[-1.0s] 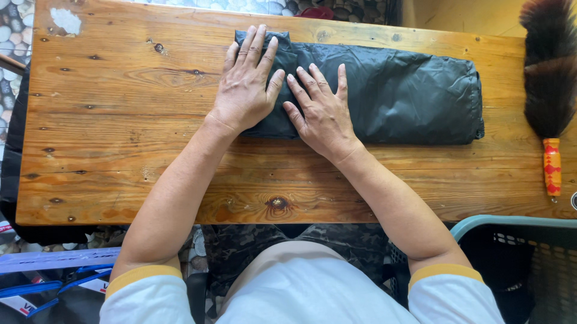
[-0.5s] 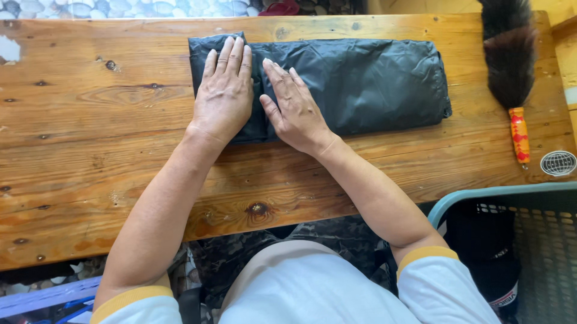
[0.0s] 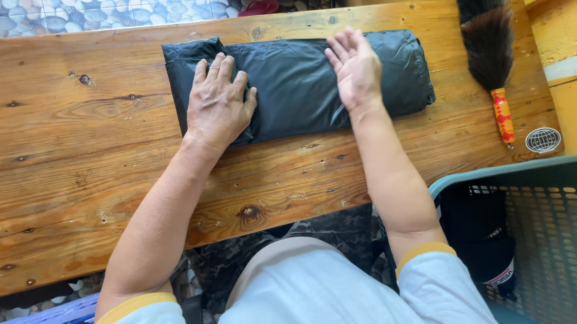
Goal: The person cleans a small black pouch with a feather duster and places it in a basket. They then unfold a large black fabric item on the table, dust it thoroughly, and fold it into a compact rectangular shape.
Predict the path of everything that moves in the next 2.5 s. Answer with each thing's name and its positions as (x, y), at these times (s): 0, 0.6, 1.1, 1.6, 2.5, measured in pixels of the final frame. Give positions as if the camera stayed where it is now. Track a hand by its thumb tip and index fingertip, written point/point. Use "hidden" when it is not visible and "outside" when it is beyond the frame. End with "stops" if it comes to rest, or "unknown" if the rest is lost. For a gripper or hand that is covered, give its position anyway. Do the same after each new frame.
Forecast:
folded black fabric: (301, 85) (301, 85) (301, 85) (301, 85) (315, 80)
left hand: (254, 89)/(242, 78) (257, 91)/(243, 77) (258, 90)/(242, 77) (263, 91)/(250, 63) (264, 91)/(251, 62)
right hand: (356, 34)/(343, 28) (425, 113)/(431, 104) (402, 115)/(399, 120) (387, 108)/(389, 113) (343, 104)/(361, 89)

